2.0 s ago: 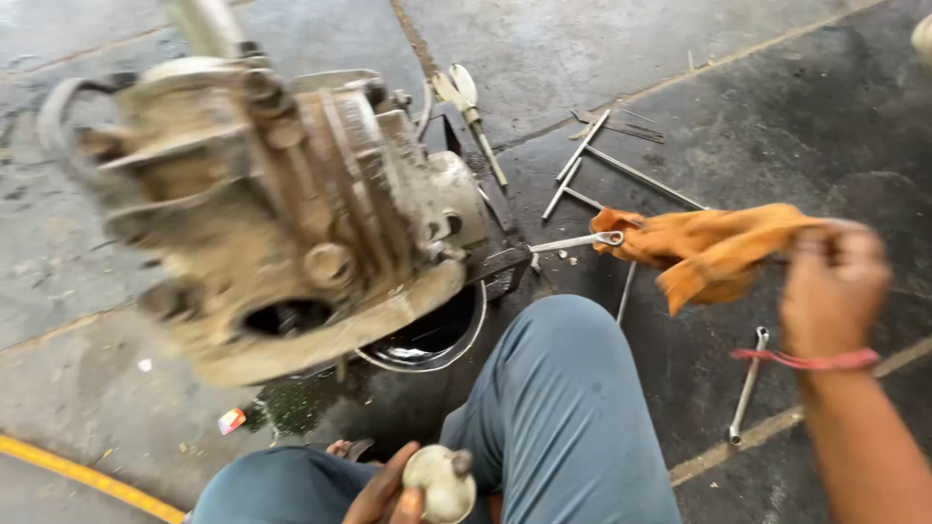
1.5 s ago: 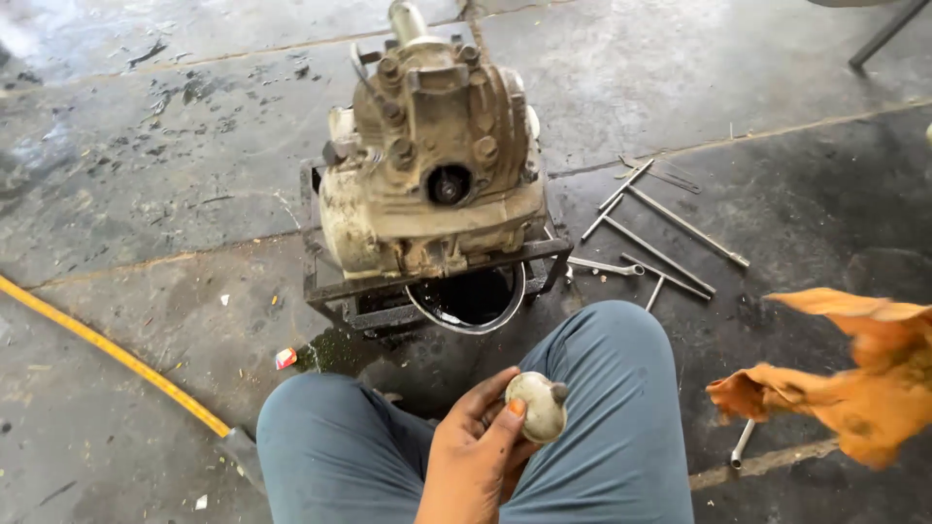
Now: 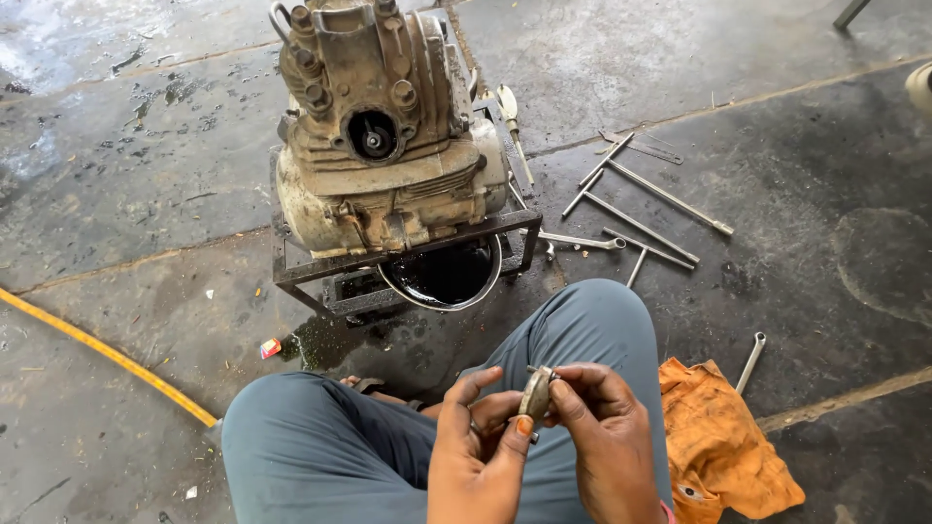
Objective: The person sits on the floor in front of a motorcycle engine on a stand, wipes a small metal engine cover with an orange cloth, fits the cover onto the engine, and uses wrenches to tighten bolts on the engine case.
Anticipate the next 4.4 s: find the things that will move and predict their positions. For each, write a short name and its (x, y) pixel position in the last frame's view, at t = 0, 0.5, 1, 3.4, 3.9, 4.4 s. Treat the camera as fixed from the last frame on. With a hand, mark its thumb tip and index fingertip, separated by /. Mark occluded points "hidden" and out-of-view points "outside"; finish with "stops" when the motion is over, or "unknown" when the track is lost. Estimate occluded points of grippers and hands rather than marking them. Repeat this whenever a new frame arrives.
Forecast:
orange cloth: (717, 441) (717, 441) (717, 441) (717, 441) (746, 453) (839, 403)
small dark bolt: (548, 374) (562, 387) (540, 369) (680, 347) (648, 328) hidden
small dark bolt: (533, 437) (535, 449) hidden (683, 359) (657, 364) hidden
left hand: (520, 422)/(489, 369) (513, 426)/(488, 373) (520, 428)/(490, 388) unknown
right hand: (558, 389)/(553, 375) (568, 401)/(582, 383) (558, 395)/(551, 370) (685, 336)/(676, 339) (707, 367)/(722, 356) (871, 385)/(864, 389)

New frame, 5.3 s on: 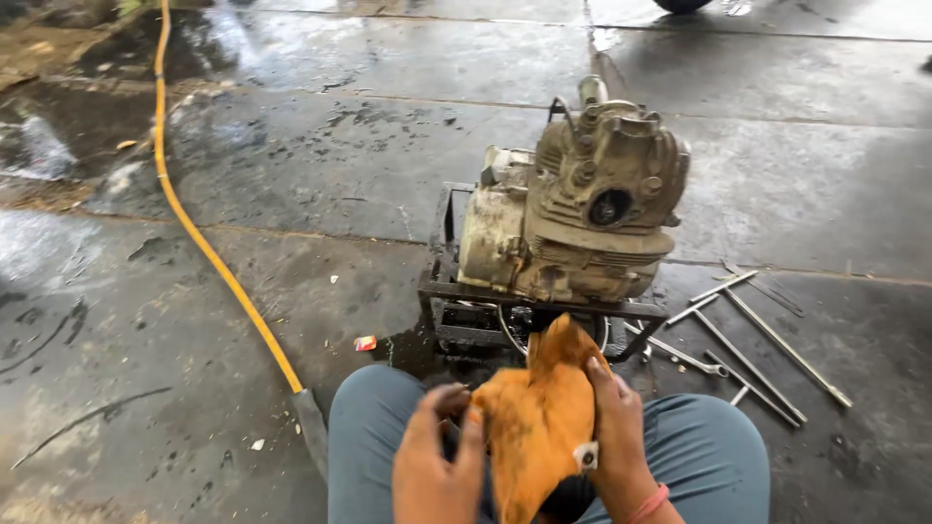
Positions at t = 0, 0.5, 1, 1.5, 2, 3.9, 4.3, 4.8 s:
orange cloth: (539, 422) (557, 402) (548, 415) (537, 411) (546, 420) (623, 402) (606, 422) (588, 432)
small domed metal engine cover: (459, 408) hidden hidden hidden hidden (540, 367) (539, 376) (538, 383)
left hand: (492, 415)/(476, 385) (556, 391)/(546, 363) (536, 389)/(530, 389) (525, 380)/(529, 373) (533, 388)/(527, 376) (545, 398)/(526, 344) (554, 410)/(526, 348) (542, 393)/(527, 360)
right hand: (582, 368)/(571, 362) (552, 404)/(557, 373) (553, 404)/(553, 380) (549, 394)/(553, 385) (556, 397)/(552, 385) (636, 492)/(626, 457) (648, 431)/(640, 413) (647, 422)/(637, 408)

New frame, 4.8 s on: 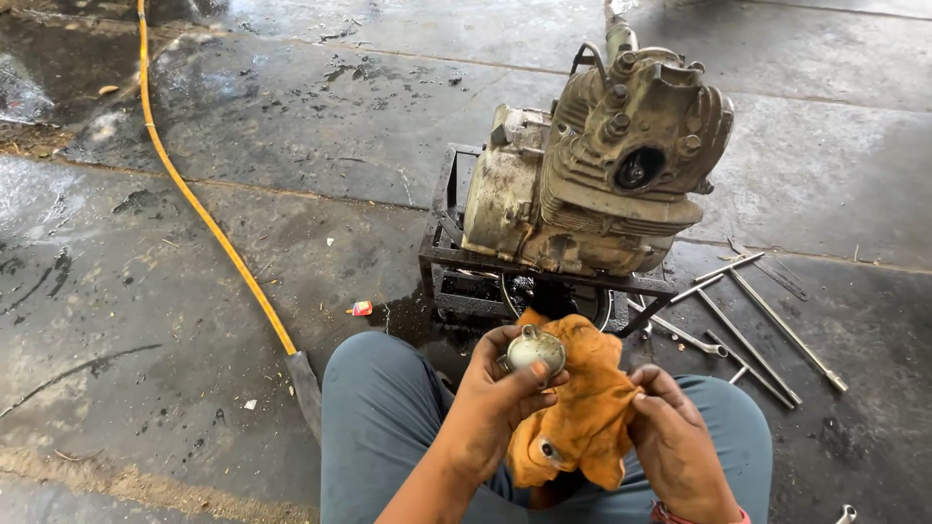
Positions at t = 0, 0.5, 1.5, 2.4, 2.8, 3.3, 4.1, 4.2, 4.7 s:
orange cloth: (580, 403) (555, 377) (565, 401) (591, 487) (609, 471) (640, 434) (663, 405) (601, 385) (602, 392)
small domed metal engine cover: (534, 354) (522, 358) hidden (566, 411) (554, 398) (539, 398) (541, 400) (544, 391) (541, 392)
left hand: (539, 364)/(523, 329) (536, 356)/(536, 346) (548, 390)/(527, 351) (541, 397)/(572, 375) (533, 412)/(561, 365) (512, 401)/(547, 363) (510, 391)/(555, 365) (516, 387)/(558, 362) (514, 394)/(550, 365)
right hand: (642, 396)/(633, 381) (548, 390)/(570, 341) (577, 422)/(581, 385) (634, 521)/(608, 501) (668, 442)/(678, 406) (687, 417)/(700, 393) (716, 382)/(709, 349) (632, 417)/(644, 376) (638, 381)/(635, 344)

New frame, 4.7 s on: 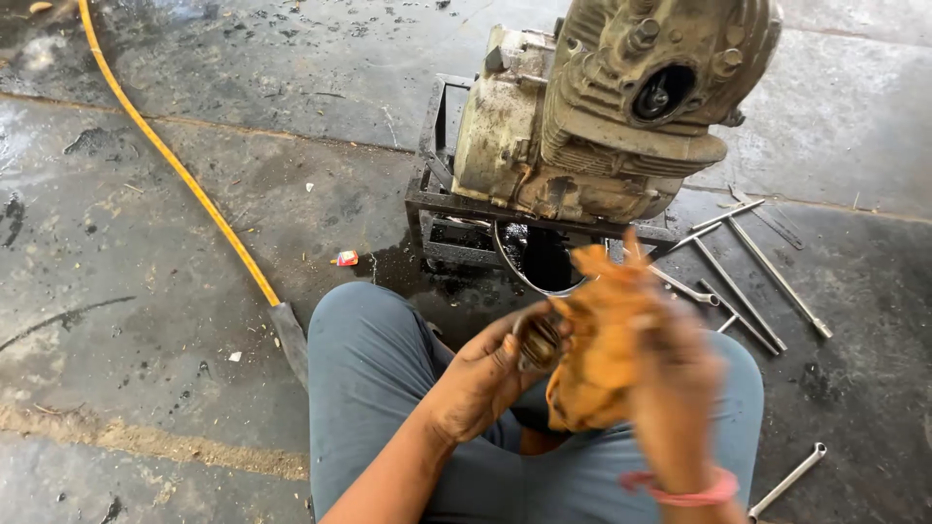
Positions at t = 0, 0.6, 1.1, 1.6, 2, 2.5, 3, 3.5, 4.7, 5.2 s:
orange cloth: (600, 342) (558, 400) (561, 404) (541, 378) (643, 113) (660, 190) (772, 136) (557, 257) (738, 364) (722, 358)
small domed metal engine cover: (537, 341) (517, 333) (475, 317) (493, 336) (463, 325) (462, 327) (468, 320) (449, 329) (555, 272) (614, 219)
left hand: (509, 342)/(547, 313) (504, 341)/(538, 319) (457, 317)/(468, 293) (485, 335)/(493, 327) (455, 316)/(458, 313) (453, 318)/(460, 320) (456, 315)/(462, 314) (439, 321)/(447, 322) (542, 280)/(543, 261) (591, 221)/(589, 195)
right hand: (639, 332)/(638, 293) (612, 405)/(603, 387) (620, 410)/(608, 371) (600, 360)/(590, 334) (632, 118)/(661, 48) (720, 119)/(737, 40) (769, 120)/(774, 61) (623, 250)/(596, 219) (809, 406)/(820, 389) (642, 243)/(635, 225)

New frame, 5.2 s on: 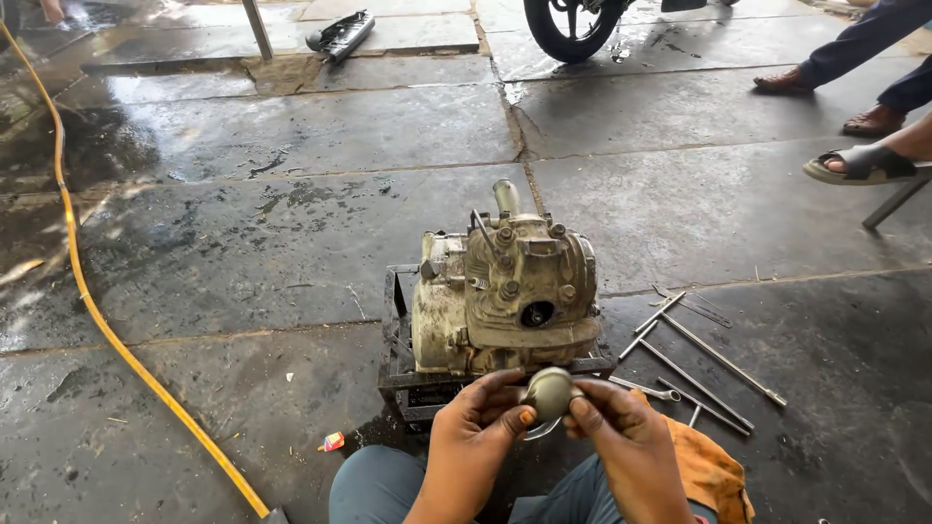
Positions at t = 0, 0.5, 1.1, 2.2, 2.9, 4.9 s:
small domed metal engine cover: (549, 393) (540, 334) (541, 331) (562, 308) (560, 303) hidden
left hand: (528, 408)/(522, 380) (510, 341)/(505, 325) (514, 338)/(508, 327) (559, 327)/(574, 303) (541, 322)/(563, 289) unknown
right hand: (578, 407)/(571, 387) (564, 343)/(574, 326) (569, 340)/(575, 330) (597, 416)/(589, 407) (610, 481)/(597, 473) outside

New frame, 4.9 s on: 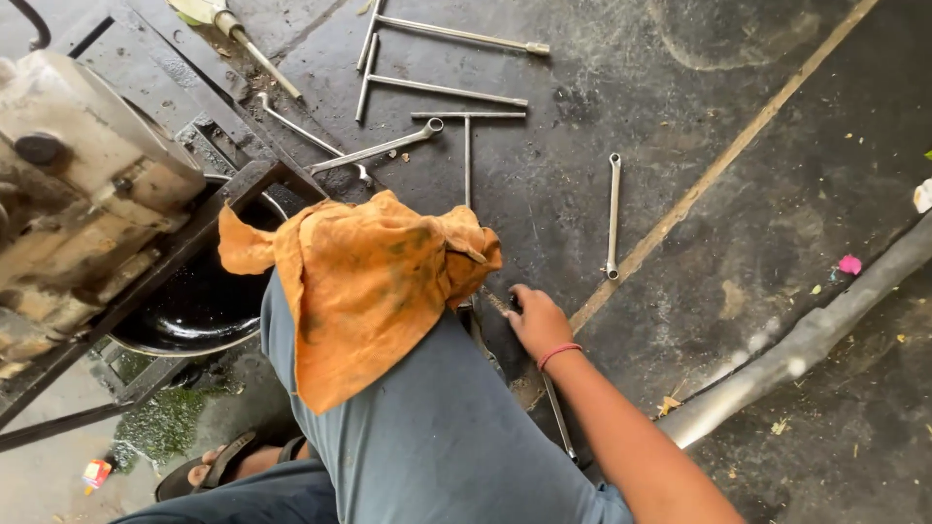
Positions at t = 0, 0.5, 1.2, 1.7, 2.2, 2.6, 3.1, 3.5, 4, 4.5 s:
right hand: (511, 312)/(517, 296) (500, 253)/(498, 242) (493, 206)/(499, 199) outside outside outside outside outside outside unknown

